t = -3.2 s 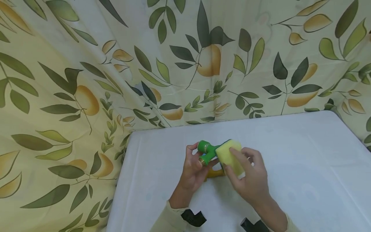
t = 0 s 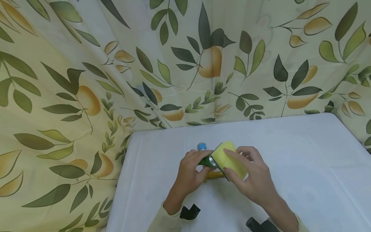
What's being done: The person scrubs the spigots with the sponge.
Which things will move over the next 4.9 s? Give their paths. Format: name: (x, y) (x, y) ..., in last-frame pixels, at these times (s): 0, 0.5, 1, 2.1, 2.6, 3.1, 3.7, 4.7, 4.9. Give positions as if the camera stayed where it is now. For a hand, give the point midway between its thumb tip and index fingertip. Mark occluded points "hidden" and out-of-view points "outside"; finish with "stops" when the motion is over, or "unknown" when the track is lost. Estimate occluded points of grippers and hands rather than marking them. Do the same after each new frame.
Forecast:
yellow sponge with green scouring pad: (228, 160) (228, 159) (232, 154) (229, 159) (229, 159) (229, 159) (231, 148) (226, 150) (229, 148)
left hand: (221, 159) (220, 159) (219, 159) (213, 150) (210, 149) (216, 157) (229, 172) (220, 161) (214, 155)
right hand: (231, 163) (230, 162) (234, 156) (235, 156) unknown

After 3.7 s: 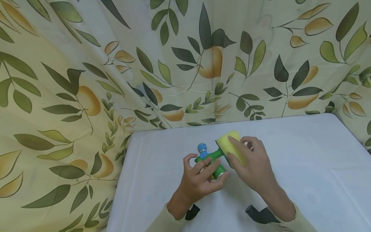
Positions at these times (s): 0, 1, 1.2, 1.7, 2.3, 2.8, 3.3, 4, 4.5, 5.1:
green spigot: (213, 161) (211, 162) (210, 156) (207, 156) (207, 155) (208, 156) (197, 133) (201, 137) stops
yellow sponge with green scouring pad: (232, 148) (226, 150) (230, 149) (232, 152) (234, 155) (234, 156) (246, 152) (251, 160) (251, 161) (250, 146)
left hand: (230, 172) (221, 162) (214, 155) (208, 148) (209, 149) (209, 148) (199, 125) (204, 130) (204, 130) (197, 136)
right hand: (234, 149) (232, 149) (232, 150) (235, 153) (241, 151) (242, 150) (251, 148) (256, 157) (255, 158) (253, 144)

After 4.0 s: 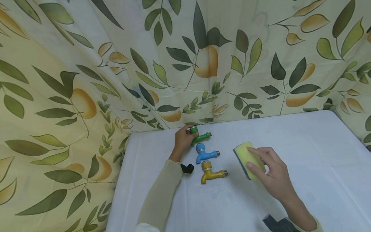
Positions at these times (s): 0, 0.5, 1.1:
yellow sponge with green scouring pad: (249, 160) (249, 161) (248, 145)
left hand: (202, 130) (202, 130) (195, 137)
right hand: (254, 156) (253, 157) (251, 144)

